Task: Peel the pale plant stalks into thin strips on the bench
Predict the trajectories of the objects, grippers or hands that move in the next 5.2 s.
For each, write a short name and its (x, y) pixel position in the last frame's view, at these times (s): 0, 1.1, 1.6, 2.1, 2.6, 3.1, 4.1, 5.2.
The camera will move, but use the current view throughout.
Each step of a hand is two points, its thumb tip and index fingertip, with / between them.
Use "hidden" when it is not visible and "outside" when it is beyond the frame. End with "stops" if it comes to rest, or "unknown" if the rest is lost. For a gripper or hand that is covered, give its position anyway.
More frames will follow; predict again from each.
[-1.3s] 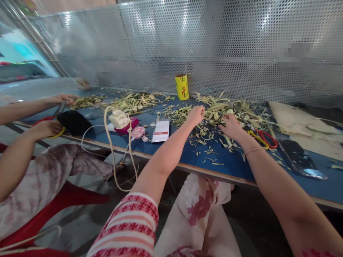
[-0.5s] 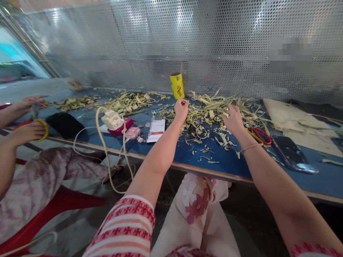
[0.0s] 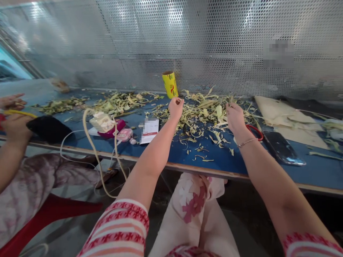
wide pale plant stalk: (219, 112) (219, 112) (219, 112) (219, 112) (220, 110) (221, 102) (225, 104) (222, 107)
left hand: (183, 99)/(181, 101) (189, 105)/(188, 106) (188, 103)/(187, 104) (186, 100)/(185, 102) (191, 104)/(190, 105) (195, 107)/(195, 107) (212, 111)/(207, 112) (185, 95)/(183, 99)
right hand: (226, 105)/(226, 105) (218, 116)/(218, 107) (235, 102)/(252, 82) (216, 117)/(212, 114) (219, 118)/(215, 118) (236, 100)/(239, 102) (210, 111)/(215, 110) unknown

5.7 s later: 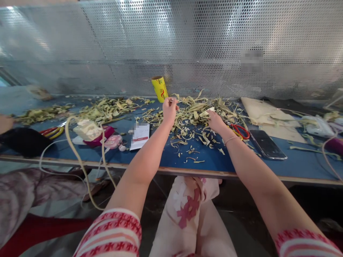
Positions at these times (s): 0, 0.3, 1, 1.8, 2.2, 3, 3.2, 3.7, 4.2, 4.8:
left hand: (176, 95)/(174, 100) (155, 95)/(156, 99) (159, 96)/(160, 99) (170, 95)/(168, 100) (177, 101)/(176, 104) (187, 105)/(184, 106) (185, 105)/(182, 106) (180, 103)/(177, 104) (189, 107)/(186, 108) (198, 119)/(196, 118)
right hand: (209, 122)/(205, 111) (208, 121)/(205, 114) (208, 117)/(204, 116) (209, 115)/(205, 113) (205, 115)/(204, 117) (202, 117)/(199, 116) (203, 117)/(200, 116) (203, 117)/(201, 116) (202, 115)/(198, 115) (200, 113)/(198, 115)

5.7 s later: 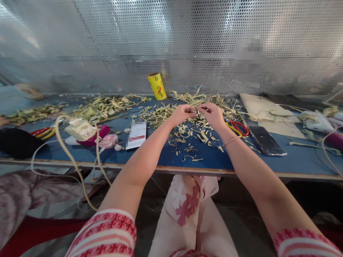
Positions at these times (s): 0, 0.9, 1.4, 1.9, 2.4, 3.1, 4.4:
left hand: (199, 116)/(197, 113) (197, 110)/(194, 110) (194, 109)/(194, 107) (195, 110)/(193, 106) (196, 109)/(193, 108) (192, 104)/(189, 106) (193, 106)/(189, 105)
right hand: (198, 109)/(196, 109) (206, 107)/(202, 105) (205, 106)/(201, 104) (201, 107)/(199, 105) (199, 109)/(197, 106) (201, 110)/(196, 109) (202, 113)/(196, 111)

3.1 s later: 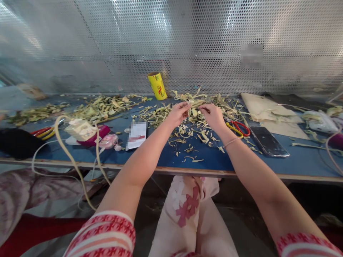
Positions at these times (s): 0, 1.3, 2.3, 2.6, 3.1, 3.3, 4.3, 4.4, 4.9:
left hand: (193, 104)/(189, 106) (193, 107)/(189, 106) (193, 109)/(191, 107) (192, 107)/(189, 106) (194, 108)/(191, 106) (194, 108)/(191, 107) (197, 111)/(193, 109) stops
right hand: (201, 110)/(197, 109) (202, 113)/(196, 111) (209, 107)/(207, 106) (206, 109)/(202, 109) (195, 114)/(196, 116) (196, 113)/(196, 116) (198, 111)/(199, 117) (198, 111)/(199, 117) (198, 113)/(196, 115)

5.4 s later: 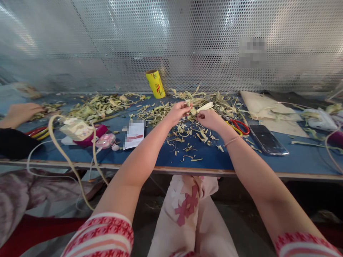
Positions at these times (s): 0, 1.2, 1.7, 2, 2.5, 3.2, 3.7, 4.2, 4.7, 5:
wide pale plant stalk: (205, 107) (205, 107) (205, 107) (205, 107) (204, 108) (211, 94) (202, 104) (191, 116) (193, 108) (193, 105)
left hand: (192, 108)/(192, 105) (179, 111)/(178, 102) (170, 111)/(172, 104) (165, 109)/(167, 102) (166, 108)/(167, 103) (184, 113)/(187, 111) (192, 111)/(192, 108) (197, 113)/(199, 111) (194, 111)/(194, 111) (193, 110)/(193, 110)
right hand: (196, 119)/(198, 121) (204, 120)/(207, 125) (203, 121)/(208, 125) (204, 122)/(208, 126) (211, 111)/(208, 111) (216, 102)/(212, 90) (209, 106)/(206, 93) (197, 113)/(192, 102) (217, 117)/(214, 115) (215, 103)/(213, 109)

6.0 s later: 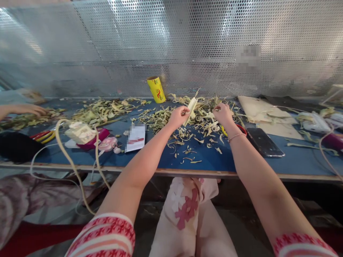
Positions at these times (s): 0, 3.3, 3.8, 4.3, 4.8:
wide pale plant stalk: (190, 111) (180, 102) (186, 106) stops
scissors with red and yellow handles: (230, 131) hidden (202, 118) stops
left hand: (189, 115)/(189, 112) (179, 101)/(177, 107) (183, 106)/(183, 111) (186, 106)/(186, 110) (185, 106)/(183, 111)

